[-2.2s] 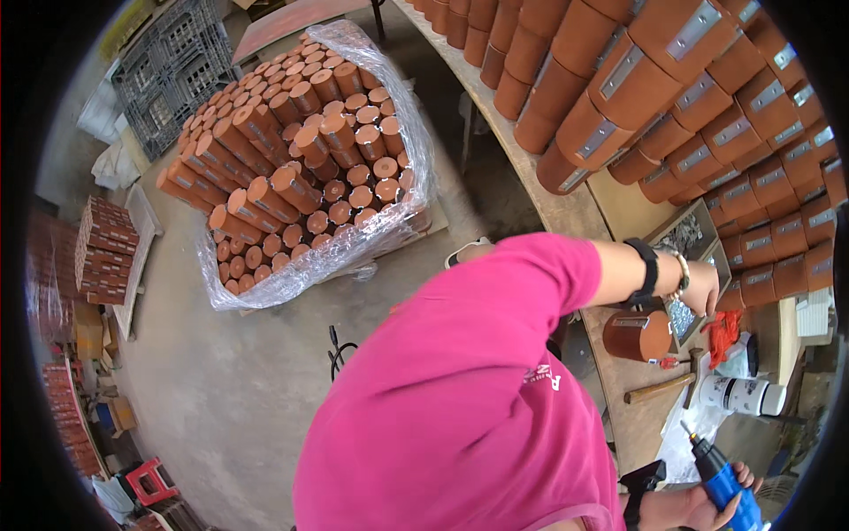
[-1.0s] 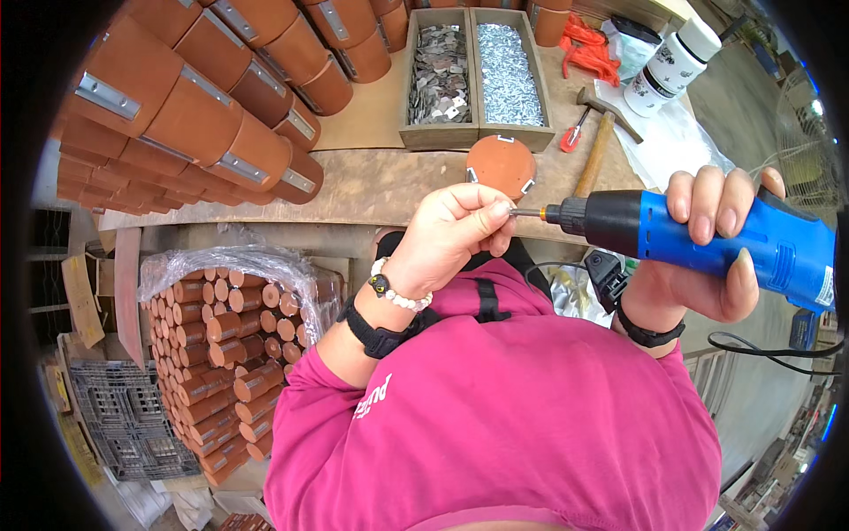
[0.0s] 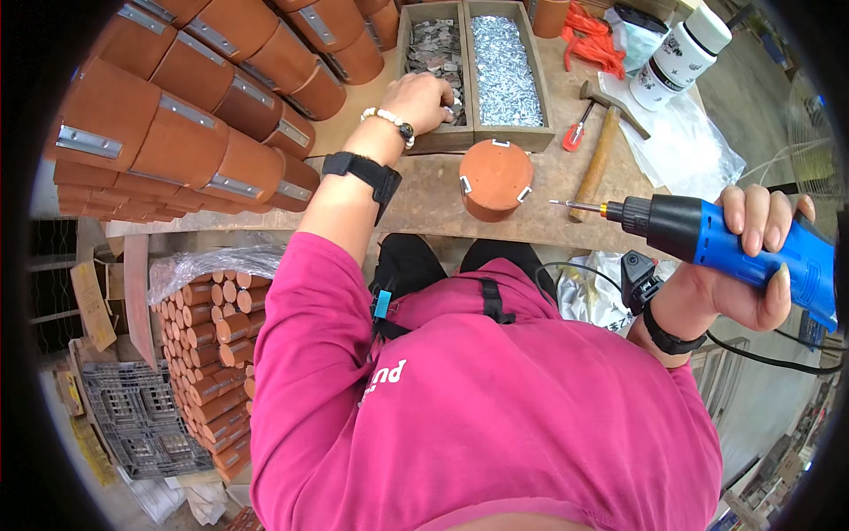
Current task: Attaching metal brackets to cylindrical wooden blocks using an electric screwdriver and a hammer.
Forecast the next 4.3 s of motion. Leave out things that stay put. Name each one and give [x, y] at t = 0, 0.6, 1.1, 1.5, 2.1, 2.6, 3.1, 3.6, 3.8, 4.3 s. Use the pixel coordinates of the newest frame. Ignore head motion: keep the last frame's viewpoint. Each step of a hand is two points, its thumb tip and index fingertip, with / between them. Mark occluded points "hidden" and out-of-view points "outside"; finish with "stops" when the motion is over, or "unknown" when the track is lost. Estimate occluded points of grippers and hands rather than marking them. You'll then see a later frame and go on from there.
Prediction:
blue electric screwdriver: [736, 243] [744, 256] [738, 264] [734, 239] [731, 236] [705, 247] [734, 207] [710, 182] [733, 201] [704, 236]
brown cylindrical wooden block: [495, 179] [495, 179] [509, 165] [498, 157] [489, 167] [492, 174] [505, 165] [501, 157] [509, 160] [489, 173]
small flat metal bracket: hidden hidden [522, 188] [516, 191] [507, 196] [500, 200] [523, 194] [520, 187] [525, 190] [498, 201]
small silver screw: [557, 202] [574, 201] [568, 214] [561, 205] [558, 210] [550, 222] [596, 179] [575, 176] [582, 180] [525, 213]
left hand: [446, 113]/[448, 100] [468, 114]/[473, 101] [521, 196]/[528, 175] [522, 201]/[518, 179] [500, 211]/[502, 194] [501, 211]/[488, 191] [523, 205]/[506, 188] [520, 197]/[509, 186] [518, 203]/[507, 186] [495, 211]/[491, 190]
right hand: [778, 299]/[809, 196] [788, 303]/[814, 220] [782, 305]/[805, 226] [772, 274]/[781, 195] [764, 263]/[773, 185] [763, 278]/[779, 199] [769, 217]/[766, 166] [755, 185]/[760, 141] [763, 204]/[760, 146] [739, 253]/[764, 162]

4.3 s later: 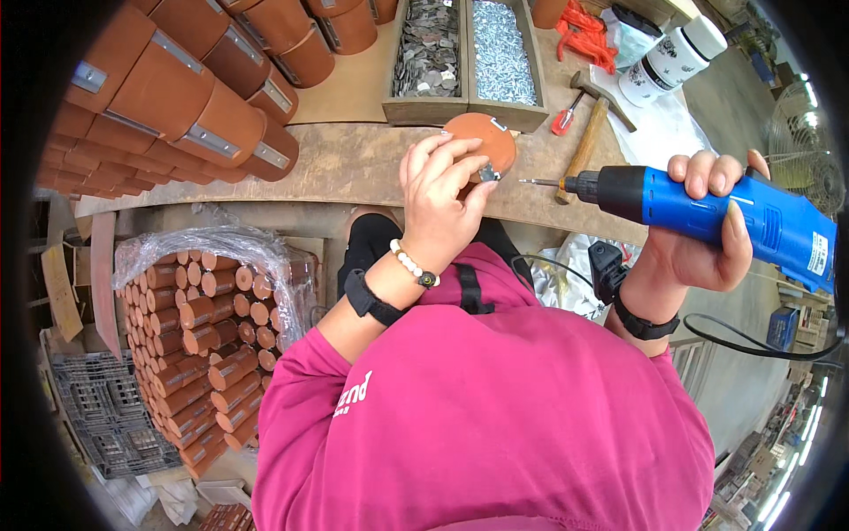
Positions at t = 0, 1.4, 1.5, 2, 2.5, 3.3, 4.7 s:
blue electric screwdriver: [703, 210] [674, 132] [680, 139] [651, 132] [641, 118] [644, 105] [632, 128]
small flat metal bracket: [488, 174] [490, 173] [491, 174] [490, 169] [510, 167] [493, 175] [504, 170]
small silver screw: [525, 181] [491, 158] [490, 158] hidden hidden hidden hidden
left hand: [485, 185]/[482, 162] [487, 185]/[483, 161] [489, 186]/[484, 161] [488, 181]/[482, 159] [509, 184]/[500, 165] [490, 184]/[485, 166] [509, 199]/[481, 122]
right hand: [738, 226]/[758, 147] [618, 135]/[643, 42] [618, 134]/[652, 46] [609, 135]/[643, 46] [634, 121]/[639, 51] [582, 106]/[616, 32] [583, 120]/[613, 97]

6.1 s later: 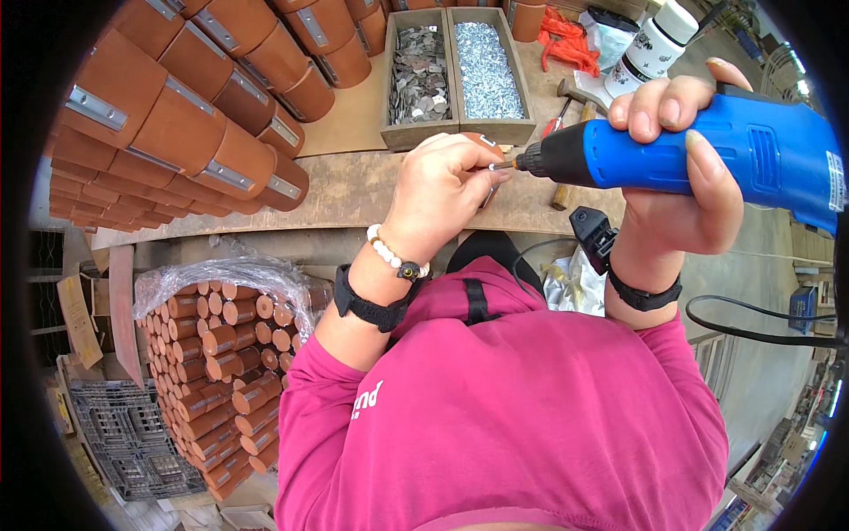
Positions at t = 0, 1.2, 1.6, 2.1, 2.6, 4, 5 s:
blue electric screwdriver: [696, 151] [635, 90] [632, 87] [628, 83] [615, 74] [588, 67] [707, 140]
brown cylindrical wooden block: [480, 157] [471, 164] [471, 161] [470, 164] [467, 162] [470, 163] [470, 177]
left hand: [500, 175]/[495, 165] [460, 193]/[483, 173] [474, 188]/[485, 174] [487, 193]/[476, 175] [482, 199]/[476, 183] [483, 200]/[477, 183] [492, 93]/[490, 82]
right hand: [715, 177]/[710, 55] [553, 120]/[569, 32] [545, 119]/[560, 36] [541, 117]/[555, 38] [515, 119]/[545, 45] [504, 113]/[525, 40] [724, 162]/[722, 74]

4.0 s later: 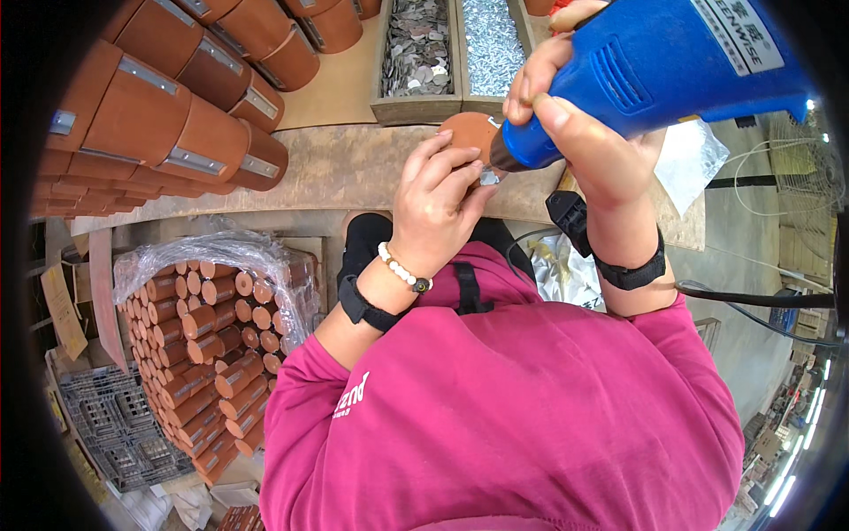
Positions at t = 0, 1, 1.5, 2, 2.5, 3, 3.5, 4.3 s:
blue electric screwdriver: [643, 69] [749, 178] [738, 189] [749, 193] [745, 205] [755, 235] [737, 235] [729, 193]
brown cylindrical wooden block: [471, 143] [469, 159] [469, 159] [469, 159] [469, 159] [477, 168] [487, 179] [468, 156]
small silver screw: hidden hidden hidden hidden [518, 152] [526, 170] [531, 197] [546, 154]
left hand: [483, 188]/[479, 170] [501, 68]/[500, 56] [492, 73]/[488, 68] [490, 71]/[490, 64] [518, 158]/[518, 152] [517, 178]/[525, 174] [537, 214]/[540, 160] [423, 75]/[425, 62]
right hand: [535, 105]/[567, 19] [763, 206]/[777, 113] [751, 200]/[762, 128] [761, 207]/[771, 126] [767, 241]/[793, 140] [770, 275]/[809, 163] [741, 274]/[789, 162] [754, 215]/[775, 135]

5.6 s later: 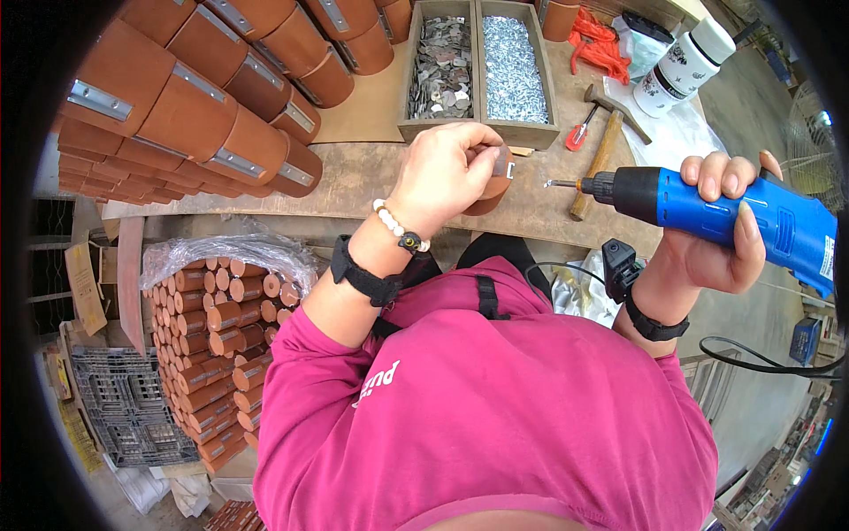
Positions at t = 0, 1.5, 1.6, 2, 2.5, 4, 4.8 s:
blue electric screwdriver: hidden hidden [719, 208] [719, 210] [670, 167] [627, 180] [606, 113]
brown cylindrical wooden block: [490, 178] [484, 156] [484, 157] [454, 163] stops
small flat metal bracket: hidden [511, 166] [511, 169] [470, 189] [475, 184] hidden [484, 184]
small silver screw: hidden hidden [545, 187] [544, 187] [480, 184] [452, 197] [435, 180]
left hand: [490, 154]/[496, 144] [514, 175]/[509, 159] [513, 187]/[506, 166] [452, 201]/[464, 172] [468, 197]/[460, 181] [476, 201]/[468, 193] [471, 196]/[458, 177]

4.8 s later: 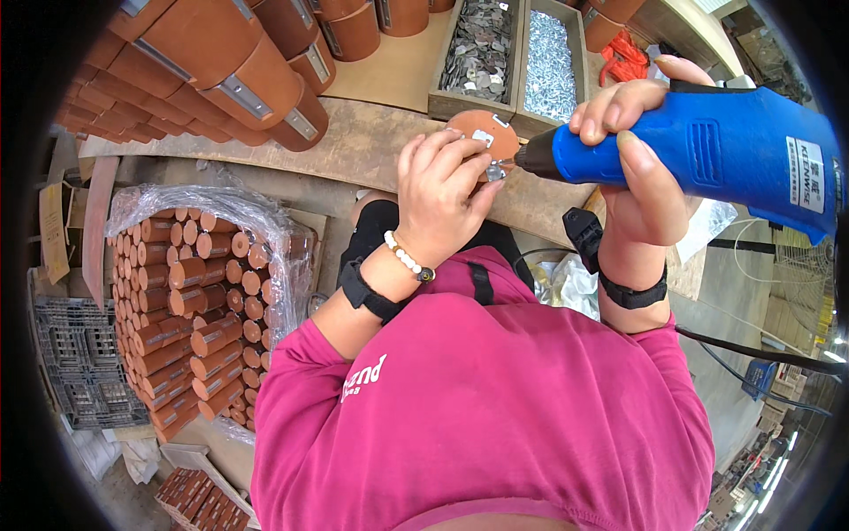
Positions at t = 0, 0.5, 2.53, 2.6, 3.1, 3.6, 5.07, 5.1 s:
blue electric screwdriver: [690, 151] [680, 125] [653, 89] [655, 90] [731, 173] [739, 197] [743, 251] [744, 252]
brown cylindrical wooden block: [482, 145] [482, 145] [477, 145] [477, 146] [510, 161] [506, 153] stops
small flat metal bracket: [495, 173] [497, 173] [489, 174] [490, 175] [494, 185] [537, 170] hidden hidden
small flat metal bracket: [483, 137] [483, 137] [483, 137] [483, 137] [523, 156] [510, 152] stops
left hand: [493, 183]/[487, 161] [495, 183]/[490, 163] [492, 187]/[484, 161] [492, 191]/[486, 153] [500, 201]/[513, 110] [518, 88]/[518, 75] [531, 178]/[538, 163] [531, 181]/[539, 165]
right hand: [637, 151]/[660, 53] [606, 141]/[632, 34] [559, 109]/[578, 50] [573, 109]/[591, 29] [730, 177]/[747, 100] [743, 199]/[751, 152] [768, 287]/[796, 206] [767, 289]/[797, 207]

